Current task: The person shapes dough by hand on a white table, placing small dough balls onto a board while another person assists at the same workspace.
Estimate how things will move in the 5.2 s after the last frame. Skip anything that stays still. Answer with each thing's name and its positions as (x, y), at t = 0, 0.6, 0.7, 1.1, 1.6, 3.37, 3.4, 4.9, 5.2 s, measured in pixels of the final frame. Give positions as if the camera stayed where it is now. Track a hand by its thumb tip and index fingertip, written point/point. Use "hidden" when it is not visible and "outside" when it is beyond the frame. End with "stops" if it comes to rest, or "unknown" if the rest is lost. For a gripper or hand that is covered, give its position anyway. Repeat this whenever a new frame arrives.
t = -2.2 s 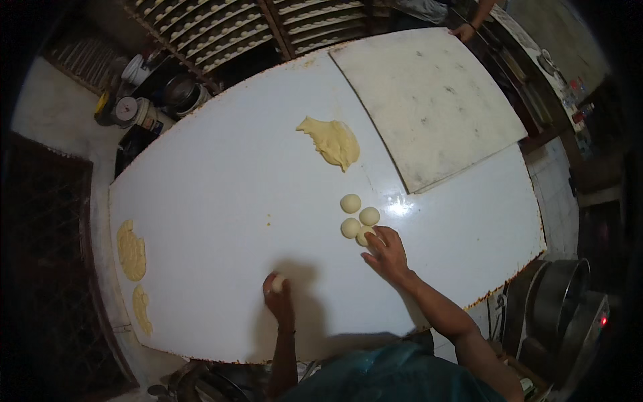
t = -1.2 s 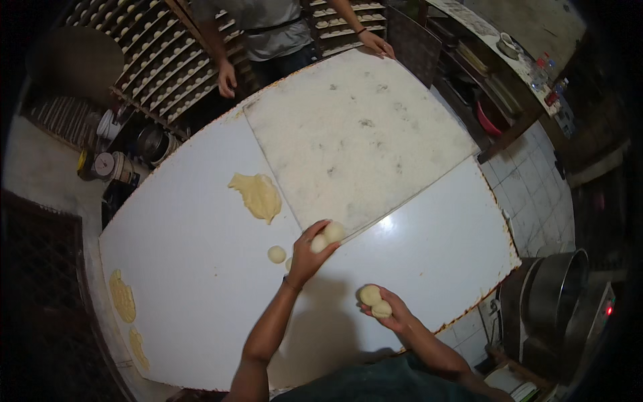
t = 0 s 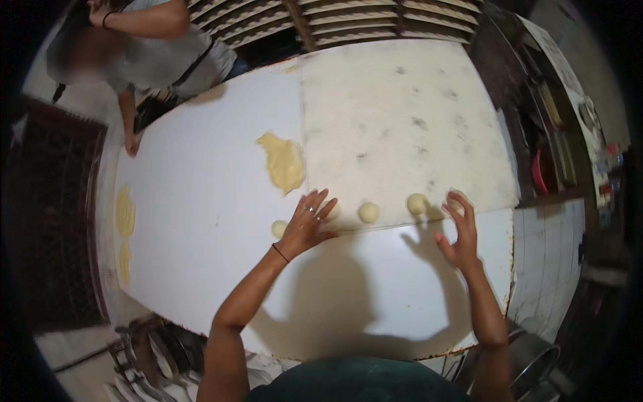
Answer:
large scored dough slab: (125, 213) (125, 213) (125, 213) (125, 213) (125, 213) (199, 208) (200, 207) (210, 212) (210, 212)
small dough ball: (279, 229) (286, 226) (271, 228) (425, 227) (493, 191) stops
small dough ball: hidden (341, 252) (381, 265) (516, 192) stops
small dough ball: hidden hidden hidden hidden hidden hidden hidden (288, 310) (272, 287)
small dough ball: hidden hidden hidden hidden hidden hidden hidden (358, 349) (387, 345)
left hand: (328, 222)/(330, 203) (291, 230)/(286, 217) (281, 233)/(271, 220) (429, 238)/(434, 218) (445, 215)/(449, 193) (200, 229)/(213, 228) (201, 227)/(213, 226) (287, 296)/(282, 282) (284, 288)/(282, 285)
right hand: (429, 238)/(440, 208) (341, 251)/(342, 243) (394, 259)/(388, 251) (507, 200)/(517, 185) (520, 291)/(522, 284) (225, 213)/(227, 216) (225, 212)/(229, 214) (408, 346)/(410, 338) (387, 327)/(391, 326)

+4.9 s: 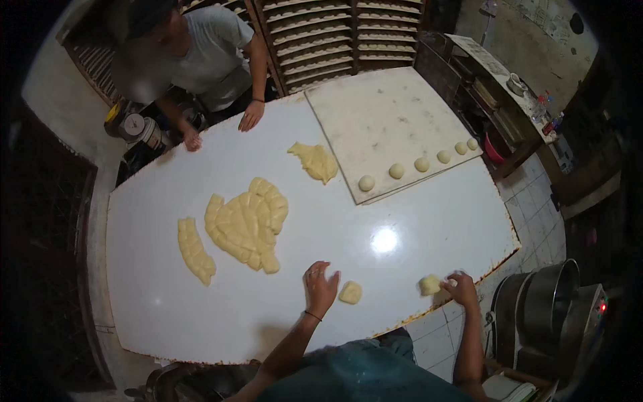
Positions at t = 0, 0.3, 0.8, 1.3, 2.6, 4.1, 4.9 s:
small dough ball: (350, 292) (326, 279) (357, 282) (305, 274) (301, 254) (358, 151) (358, 151)
small dough ball: (430, 285) (442, 285) hidden hidden (438, 249) (379, 147) (379, 147)
left hand: (345, 278)/(336, 267) (335, 278)/(333, 276) (357, 279)/(356, 279) (322, 269)/(321, 270) (310, 255)/(310, 256) (267, 258)/(261, 260) (356, 276)/(355, 274)
right hand: (461, 270)/(459, 265) (434, 278)/(436, 275) (435, 261)/(436, 260) (447, 259)/(447, 260) (438, 241)/(434, 239) (275, 260)/(281, 259) (445, 278)/(446, 272)

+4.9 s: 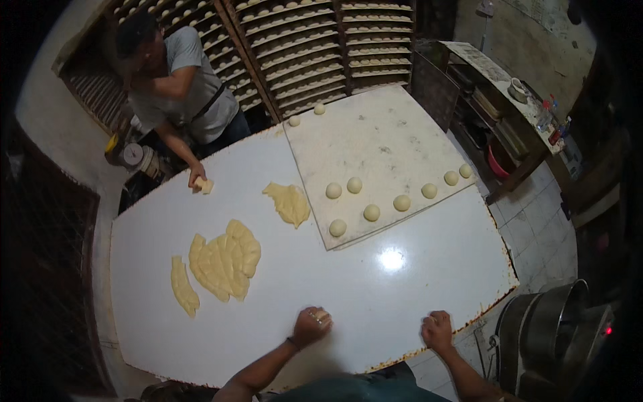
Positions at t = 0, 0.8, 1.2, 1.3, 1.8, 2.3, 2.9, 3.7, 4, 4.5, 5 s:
small dough ball: (323, 319) (317, 283) (331, 297) (318, 318) (303, 289) (299, 314) (393, 173) stops
small dough ball: (430, 324) hidden hidden hidden hidden (444, 217) (416, 168) stops
small dough piece: hidden hidden hidden hidden hidden hidden hidden hidden (268, 260) (343, 305) (362, 310)
small dough piece: hidden hidden hidden hidden hidden hidden hidden hidden (268, 247) (349, 293) (451, 303)
left hand: (334, 317)/(332, 315) (329, 289)/(327, 290) (329, 296)/(328, 297) (319, 312)/(319, 313) (310, 290)/(309, 292) (300, 310)/(295, 306) (388, 185)/(384, 171) (285, 265)/(274, 255) (241, 302)/(238, 296) (311, 287)/(301, 275) (367, 304)/(358, 292)
right hand: (431, 319)/(433, 314) (443, 278)/(444, 278) (431, 292)/(432, 291) (431, 306)/(433, 306) (434, 296)/(435, 296) (445, 216)/(441, 207) (407, 168)/(410, 156) (307, 244)/(307, 237) (260, 259)/(264, 249) (349, 297)/(351, 292) (469, 296)/(471, 291)

